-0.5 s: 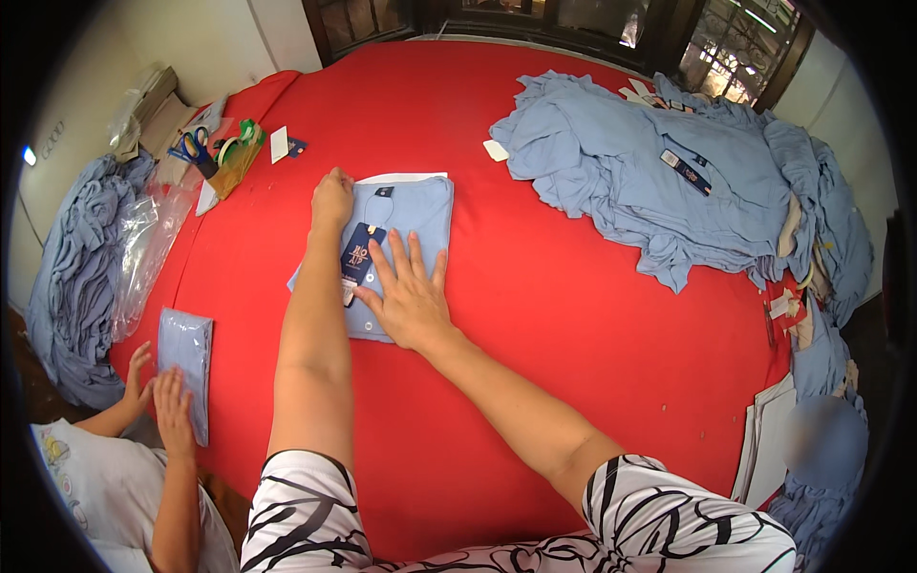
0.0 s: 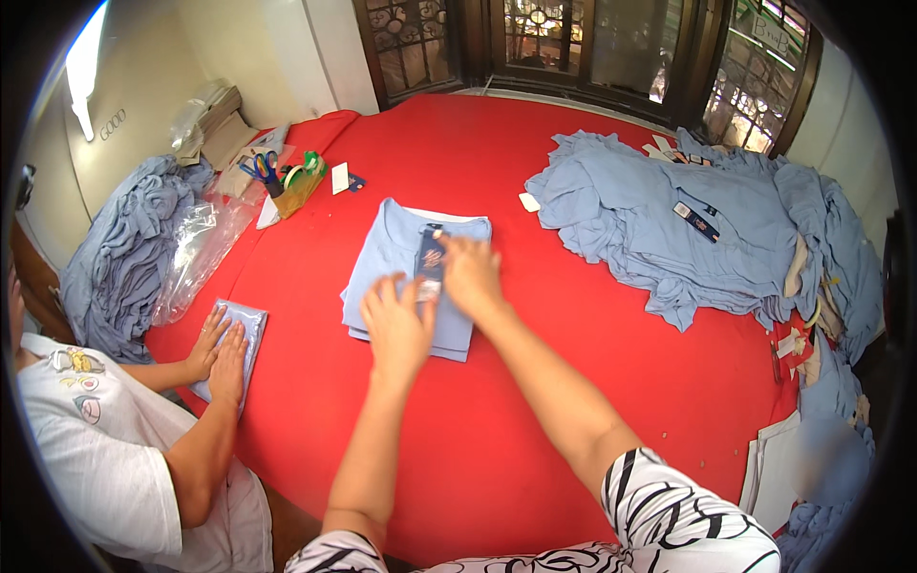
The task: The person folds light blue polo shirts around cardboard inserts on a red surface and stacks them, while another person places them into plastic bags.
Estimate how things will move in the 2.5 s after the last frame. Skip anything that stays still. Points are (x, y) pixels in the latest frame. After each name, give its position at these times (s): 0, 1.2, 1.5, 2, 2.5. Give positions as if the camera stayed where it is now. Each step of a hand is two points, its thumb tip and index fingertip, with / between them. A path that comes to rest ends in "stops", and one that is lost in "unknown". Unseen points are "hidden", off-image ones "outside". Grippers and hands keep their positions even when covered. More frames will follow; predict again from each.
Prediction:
stack of folded light blue shirts: (415, 279) (404, 249) (378, 209) (368, 220) (368, 220)
unfolded light blue shirt: (685, 225) (685, 225) (707, 224) (648, 436) (572, 539)
left hand: (433, 302)/(417, 277) (440, 277)/(427, 232) (416, 235)/(394, 188) (527, 397)/(516, 375) (352, 540)/(344, 524)
right hand: (441, 262)/(445, 238) (589, 189)/(589, 188) (677, 237)/(681, 240) (570, 416)/(573, 398) (632, 530)/(633, 505)

